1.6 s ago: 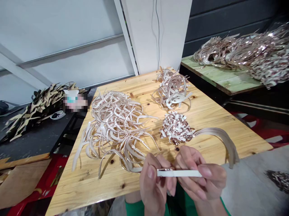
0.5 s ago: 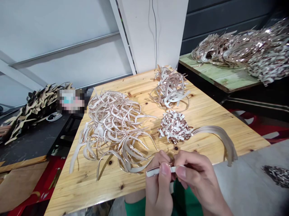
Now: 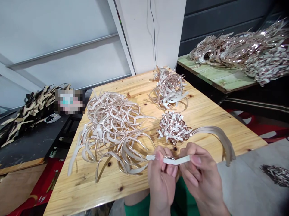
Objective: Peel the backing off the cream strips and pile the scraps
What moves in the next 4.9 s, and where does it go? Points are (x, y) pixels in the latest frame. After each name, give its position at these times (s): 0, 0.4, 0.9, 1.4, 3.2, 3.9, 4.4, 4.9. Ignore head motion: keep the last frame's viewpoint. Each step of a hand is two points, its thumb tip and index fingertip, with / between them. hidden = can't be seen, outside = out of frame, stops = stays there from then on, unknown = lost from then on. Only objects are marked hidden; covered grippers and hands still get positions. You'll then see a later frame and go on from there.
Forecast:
cream strip with metallic edge: (168, 160) (175, 155) (170, 158) (161, 157) (165, 165) (164, 179) (164, 178) (162, 181)
left hand: (159, 150)/(163, 170) (159, 144)/(160, 161) (170, 151)/(174, 164) (144, 157)/(156, 162) (150, 154)/(158, 170) (170, 167)/(175, 175) (169, 160)/(174, 177) (170, 162)/(171, 177)
right hand: (190, 152)/(197, 171) (210, 148)/(213, 168) (209, 147)/(213, 166) (220, 139)/(209, 156) (187, 146)/(192, 165) (196, 162)/(200, 178) (199, 143)/(206, 163) (206, 138)/(213, 156)

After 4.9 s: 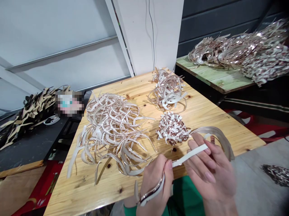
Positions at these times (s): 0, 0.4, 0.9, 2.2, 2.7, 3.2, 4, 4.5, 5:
cream strip with metallic edge: (162, 182) (153, 188) (146, 195) hidden hidden hidden hidden hidden hidden
cream strip with metallic edge: hidden hidden hidden hidden hidden (218, 132) (243, 124) (172, 152) (149, 163)
left hand: (169, 162)/(170, 178) (159, 166)/(164, 185) (152, 168)/(160, 175) unknown
right hand: (204, 139)/(211, 156) (202, 149)/(200, 160) (157, 179)/(163, 173) (177, 124)/(180, 138) (167, 130)/(180, 113) (230, 152)/(232, 164) (253, 147)/(247, 156) (209, 153)/(211, 171) (162, 152)/(161, 156)

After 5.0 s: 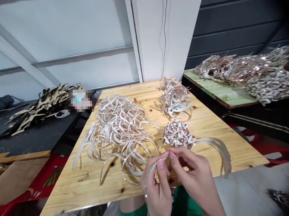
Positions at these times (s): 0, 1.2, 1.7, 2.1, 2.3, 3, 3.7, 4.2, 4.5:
cream strip with metallic edge: (154, 164) (168, 165) (164, 166) (169, 180) (169, 176) (159, 175) (164, 174) (168, 170) (172, 163)
left hand: (160, 161)/(168, 156) (168, 171)/(167, 194) unknown
right hand: (169, 154)/(167, 158) (178, 176)/(178, 189) (176, 191)/(179, 205) (178, 182)/(177, 195) (187, 175)/(184, 187) (170, 173)/(173, 184) (172, 165)/(176, 184) (186, 153)/(192, 174) (205, 153)/(208, 173)

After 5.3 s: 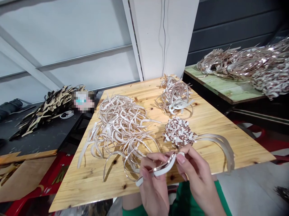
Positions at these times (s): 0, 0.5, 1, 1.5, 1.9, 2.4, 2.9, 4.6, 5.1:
cream strip with metallic edge: (163, 170) (162, 183) (167, 164) (163, 163) (160, 168) (161, 164) (165, 161) (150, 173) (156, 189)
left hand: (143, 167)/(160, 173) (169, 160)/(176, 173) (160, 157)/(174, 175) (150, 158)/(164, 175) (168, 167)/(172, 177) (165, 157)/(173, 173) (163, 153)/(173, 172) (155, 166)/(164, 163) unknown
right hand: (177, 153)/(179, 165) (174, 161)/(178, 174) (185, 152)/(187, 168) (186, 152)/(184, 162) (172, 163)/(179, 177) (180, 159)/(182, 176) (197, 152)/(201, 173) (169, 164)/(166, 157) (163, 211)/(164, 183)

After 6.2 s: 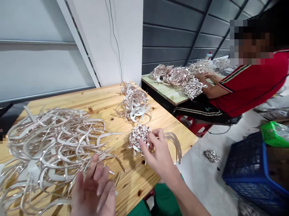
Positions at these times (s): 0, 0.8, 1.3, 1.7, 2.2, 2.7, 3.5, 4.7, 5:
cream strip with metallic edge: hidden (173, 137) (171, 138) (177, 133) (138, 174) (121, 195) outside (127, 212) outside
left hand: (79, 175)/(93, 161) (101, 162)/(114, 147) (144, 150)/(156, 151) (153, 149)/(165, 154) (160, 167)/(160, 159) (131, 178)/(136, 174) outside outside outside
right hand: (143, 141)/(149, 149) (177, 149)/(182, 162) (176, 150)/(184, 160) (185, 146)/(184, 152) (165, 171)/(160, 172) (140, 173)/(140, 183) outside (149, 187)/(143, 205) (137, 202)/outside

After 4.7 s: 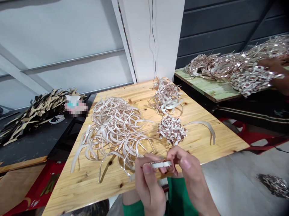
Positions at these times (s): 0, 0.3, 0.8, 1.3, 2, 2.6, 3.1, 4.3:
cream strip with metallic edge: (159, 164) (161, 171) (164, 162) (172, 163) (162, 163) (160, 156) (156, 165) (165, 155)
left hand: (146, 163)/(159, 170) (166, 170)/(164, 175) (157, 157)/(168, 171) (158, 150)/(163, 171) (170, 155)/(174, 172) (154, 153)/(166, 163) (164, 158)/(168, 167) (154, 146)/(162, 162)
right hand: (177, 155)/(170, 169) (166, 163)/(170, 178) (176, 154)/(177, 170) (195, 152)/(197, 172) (196, 145)/(198, 166) (213, 140)/(202, 148) (169, 155)/(170, 167) (190, 139)/(187, 153)

